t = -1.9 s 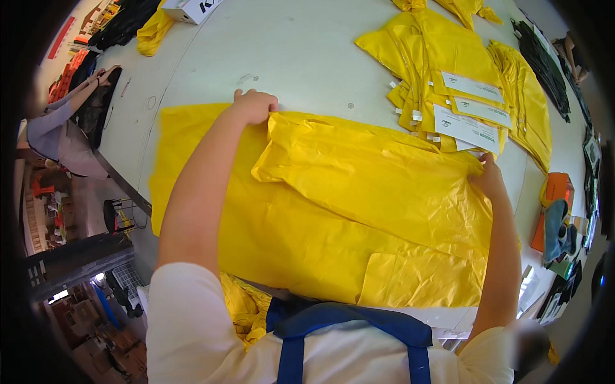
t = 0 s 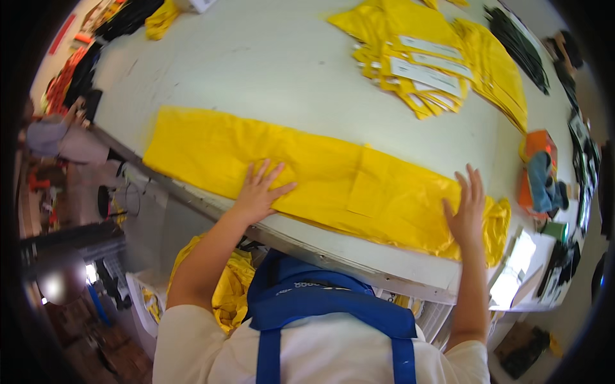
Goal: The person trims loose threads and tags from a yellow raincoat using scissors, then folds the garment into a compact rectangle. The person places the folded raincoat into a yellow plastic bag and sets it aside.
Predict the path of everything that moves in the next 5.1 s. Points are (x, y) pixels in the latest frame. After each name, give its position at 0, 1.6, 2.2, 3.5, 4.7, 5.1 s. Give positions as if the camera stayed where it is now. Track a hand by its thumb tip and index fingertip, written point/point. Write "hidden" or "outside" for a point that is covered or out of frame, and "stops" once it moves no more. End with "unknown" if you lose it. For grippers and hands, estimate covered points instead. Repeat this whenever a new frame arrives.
yellow raincoat: (329, 182) (406, 192) (389, 192) (351, 180) (413, 198) (408, 207)
left hand: (280, 210)/(298, 184) (443, 238)/(465, 220) (288, 210)/(289, 178) (251, 136)/(242, 119) (358, 220)/(375, 191) (342, 193)/(369, 180)
right hand: (445, 212)/(451, 191) (277, 236)/(274, 217) (470, 225)/(478, 219) (430, 196)/(450, 182) (385, 190)/(382, 175) (409, 247)/(419, 228)

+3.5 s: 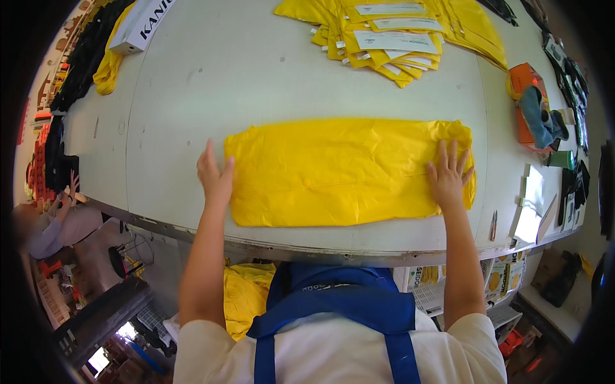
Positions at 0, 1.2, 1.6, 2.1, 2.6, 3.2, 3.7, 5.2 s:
yellow raincoat: (348, 173) (416, 169) (412, 180) (400, 179) (391, 187) (388, 187) (390, 188) (365, 194)
left hand: (230, 162)/(214, 148) (368, 211)/(377, 179) (343, 188)/(366, 167) (387, 208)/(385, 196) (360, 227)/(356, 218) (374, 228)/(373, 216) (368, 229)/(367, 220) (391, 226)/(390, 215)
right hand: (430, 161)/(447, 141) (385, 171)/(377, 156) (428, 226)/(432, 203) (429, 178)/(439, 159) (424, 188)/(433, 171) (429, 236)/(417, 216) (412, 251)/(405, 224) (387, 245)/(405, 197)

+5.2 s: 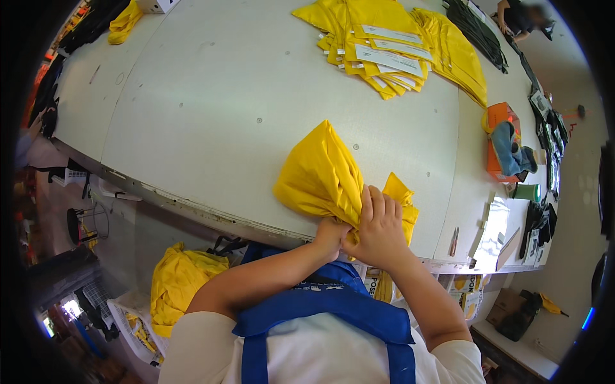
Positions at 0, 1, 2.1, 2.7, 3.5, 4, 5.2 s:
yellow raincoat: (336, 182) (373, 187) (335, 180) (342, 198) (341, 242) (344, 208) (333, 202)
yellow plastic bag: (387, 60) (381, 64) (283, 132) (292, 126) (269, 148) (338, 124) (340, 141)
left hand: (356, 220)/(356, 211) (350, 62)/(333, 59) (279, 198)/(282, 192) (281, 193)/(297, 171) (336, 183)/(337, 178) (294, 187)/(284, 170) (305, 198)/(319, 193)
right hand: (350, 232)/(374, 186) (383, 229)/(402, 197) (356, 221)/(371, 184) (355, 232)/(373, 193) (339, 235)/(346, 195) (348, 212)/(371, 176) (356, 168)/(358, 156)

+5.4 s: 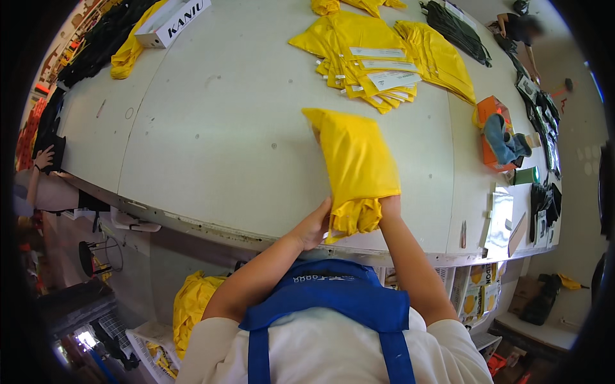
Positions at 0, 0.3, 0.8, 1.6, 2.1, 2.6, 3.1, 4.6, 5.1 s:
yellow raincoat: (356, 213) (342, 233) (343, 240) (300, 204) (348, 192) (361, 200) (368, 204) (352, 220) (338, 231)
yellow plastic bag: (356, 158) (345, 167) (347, 176) (348, 170) (369, 233) (380, 237) (387, 239) (382, 242) (381, 236)
left hand: (331, 198)/(349, 199) (339, 210)/(350, 205) (340, 231)/(342, 212) (294, 179)/(304, 159) (335, 206)/(323, 194) (362, 208)/(345, 203) (370, 222)/(351, 201) (347, 186)/(341, 181) (348, 181)/(347, 177)
right hand: (370, 182)/(369, 166) (344, 200)/(341, 177) (328, 192)/(327, 167) (317, 238)/(319, 221) (362, 185)/(369, 167) (375, 191)/(376, 175) (387, 198)/(381, 178) (379, 204)/(369, 189) (365, 191)/(368, 186)

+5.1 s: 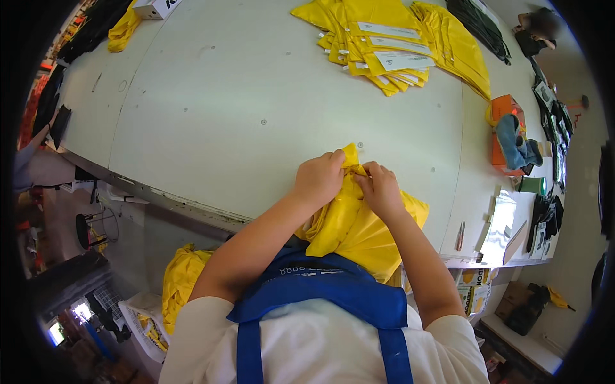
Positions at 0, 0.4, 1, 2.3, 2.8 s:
yellow raincoat: (325, 221) (328, 205) (334, 183) hidden hidden
yellow plastic bag: (371, 230) (371, 224) (378, 197) stops
left hand: (341, 167)/(339, 162) (344, 175)/(342, 173) (309, 215)/(305, 207) (341, 187)/(340, 181) (338, 185)/(338, 177)
right hand: (358, 180)/(363, 174) (354, 162)/(365, 151) (323, 222)/(321, 209) (359, 195)/(366, 181) (324, 239)/(319, 233)

